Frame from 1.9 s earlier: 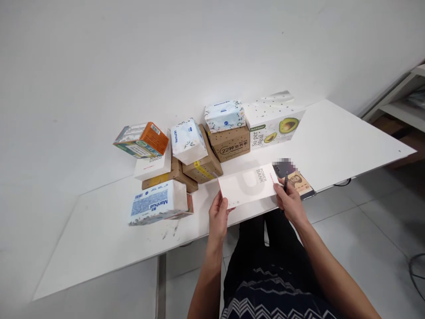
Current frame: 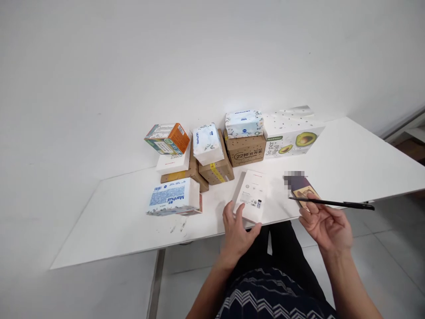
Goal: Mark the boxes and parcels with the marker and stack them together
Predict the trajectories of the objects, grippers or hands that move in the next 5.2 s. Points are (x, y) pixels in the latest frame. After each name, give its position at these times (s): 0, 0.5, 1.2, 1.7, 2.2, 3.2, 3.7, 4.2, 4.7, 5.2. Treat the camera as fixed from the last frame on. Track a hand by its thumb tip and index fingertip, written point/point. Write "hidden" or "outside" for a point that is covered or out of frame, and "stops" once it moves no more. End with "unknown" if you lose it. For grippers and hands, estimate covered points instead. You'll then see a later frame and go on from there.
flat white power bank box: (251, 197) (260, 202) (264, 197) (258, 207) (260, 202) (260, 204) (261, 205) (264, 203) (252, 199) (245, 194)
black marker pen: (332, 203) (307, 209) (306, 225) (291, 207) (338, 241) (231, 193) (231, 185) (306, 191) (274, 205) (264, 218)
left hand: (254, 224)/(244, 205) (253, 229)/(245, 202) (242, 217)/(234, 199) (243, 222)/(239, 207) (239, 215)/(244, 203) (259, 206)/(259, 197) (257, 206)/(259, 197) (256, 208)/(260, 198) (234, 207)/(231, 195) (230, 206)/(227, 195)
right hand: (325, 203)/(309, 196) (287, 189)/(284, 185) (295, 192)/(294, 188) (283, 182)/(278, 181) (319, 190)/(311, 185) (262, 185)/(265, 194) (261, 185)/(265, 195) (303, 185)/(301, 194) (280, 201)/(283, 201) (280, 202)/(281, 198)

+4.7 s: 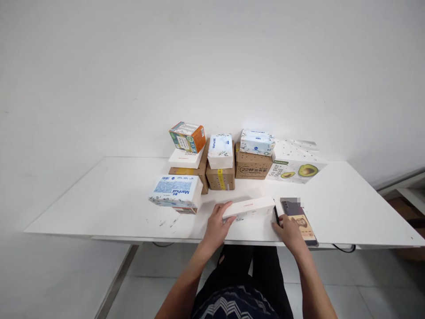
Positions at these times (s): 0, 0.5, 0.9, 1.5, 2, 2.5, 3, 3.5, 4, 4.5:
flat white power bank box: (250, 211) (246, 205) (247, 204) (247, 203) (239, 201) (238, 206) (257, 203) (258, 202) (241, 207) (245, 210)
black marker pen: (277, 216) (265, 216) stops
smartphone with picture case: (299, 221) (299, 221) (294, 213) (307, 234) (262, 249) (250, 249) (246, 238) (247, 234) (289, 213) (280, 214)
left hand: (231, 215)/(231, 202) (228, 213)/(227, 201) (231, 214)/(229, 198) (238, 212)/(233, 195) (225, 209)/(226, 198) (225, 213)/(229, 201) (225, 214)/(230, 204) (224, 212)/(230, 206) (228, 212)/(229, 201) (228, 214)/(230, 203)
right hand: (274, 222)/(277, 222) (275, 221)/(276, 219) (288, 220)/(304, 212) (316, 228)/(298, 218) (268, 230)/(247, 233) (255, 230)/(234, 235) (253, 220)/(232, 223) (255, 217)/(233, 216) (286, 221)/(289, 213) (275, 220)/(282, 209)

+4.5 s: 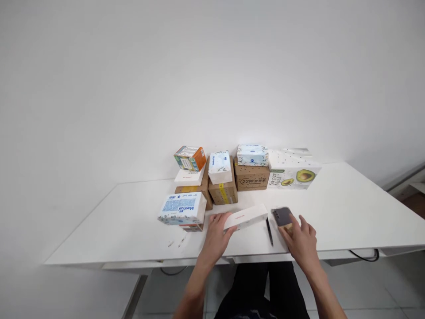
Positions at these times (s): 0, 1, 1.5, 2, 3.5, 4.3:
flat white power bank box: (246, 218) (346, 197) (325, 191) stops
black marker pen: (269, 230) (269, 230) (269, 230) (269, 230) (271, 225) (280, 218)
smartphone with picture case: (284, 221) (300, 228) stops
blue and white tissue pack: (183, 209) (183, 209) (183, 209) (186, 207) (248, 221) (258, 218)
left hand: (233, 225)/(234, 214) (221, 229)/(220, 218) (194, 218)/(173, 208) (199, 214)/(178, 202) unknown
right hand: (280, 227)/(287, 216) (345, 212)/(354, 220) (318, 197)/(327, 199) unknown

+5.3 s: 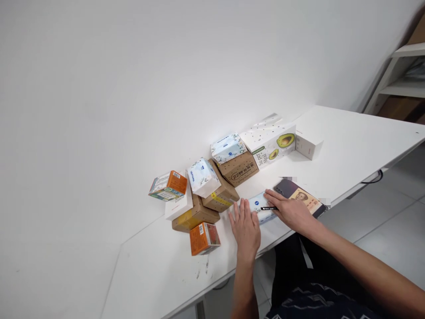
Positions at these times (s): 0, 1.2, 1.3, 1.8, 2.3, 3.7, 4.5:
black marker pen: (269, 208) (291, 215) (294, 217) (309, 218) (323, 198) (330, 192) (260, 199)
blue and white tissue pack: (259, 209) (262, 216) (262, 217) (264, 212) (265, 215) (256, 218) (246, 224)
left hand: (253, 213)/(249, 199) (258, 224)/(239, 204) (260, 223)/(243, 203) (270, 226)/(253, 206) (231, 226)/(241, 233) (265, 226)/(253, 218) (257, 220)/(258, 218)
right hand: (273, 205)/(264, 195) (277, 217)/(278, 221) (279, 216)/(276, 215) (291, 213)/(283, 208) (300, 199)/(303, 209) (314, 180)/(299, 185) (245, 199)/(245, 203)

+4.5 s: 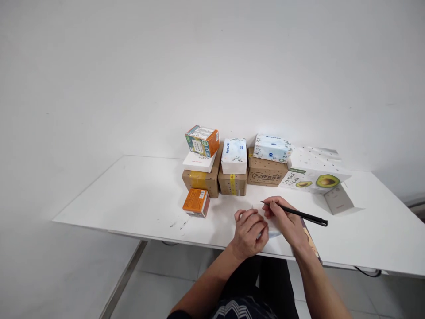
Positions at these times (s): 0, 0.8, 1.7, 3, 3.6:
black marker pen: (296, 213) (291, 212) (287, 211) (295, 245) (283, 240)
smartphone with picture case: (309, 241) (309, 241) (309, 241) (309, 241) (299, 228)
blue and white tissue pack: (264, 222) (262, 213) (264, 216) (271, 225) (272, 224)
left hand: (265, 225)/(268, 225) (263, 226)/(266, 223) (261, 225)/(265, 221) (266, 240)/(251, 210) (270, 233)/(252, 199)
right hand: (270, 202)/(265, 204) (268, 200)/(265, 211) (267, 197)/(266, 210) (295, 229)/(287, 215) (292, 229)/(303, 217)

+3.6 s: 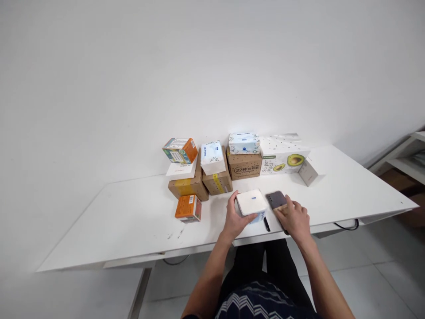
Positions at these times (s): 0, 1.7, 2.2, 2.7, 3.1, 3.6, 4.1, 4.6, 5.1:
black marker pen: (266, 223) (266, 223) (266, 223) (266, 223) (266, 223) (266, 223) (266, 223) (266, 223) (258, 205)
smartphone with picture case: (278, 205) (265, 225) (258, 219) (271, 219) (287, 194) (283, 205) stops
blue and white tissue pack: (251, 206) (241, 206) (240, 205) (240, 204) (248, 207) (239, 203) (301, 198) (307, 182) (305, 181)
small orange box: (189, 209) (189, 209) (189, 209) (189, 209) (189, 209) (189, 209) (189, 209) (188, 211) (201, 215)
right hand: (276, 208)/(282, 195) (274, 210)/(254, 210) (263, 206)/(247, 207) (275, 205)/(254, 204) (285, 203)/(289, 194) (274, 204)/(272, 192) (306, 209)/(318, 197) (301, 194)/(309, 187) (262, 216)/(255, 206)

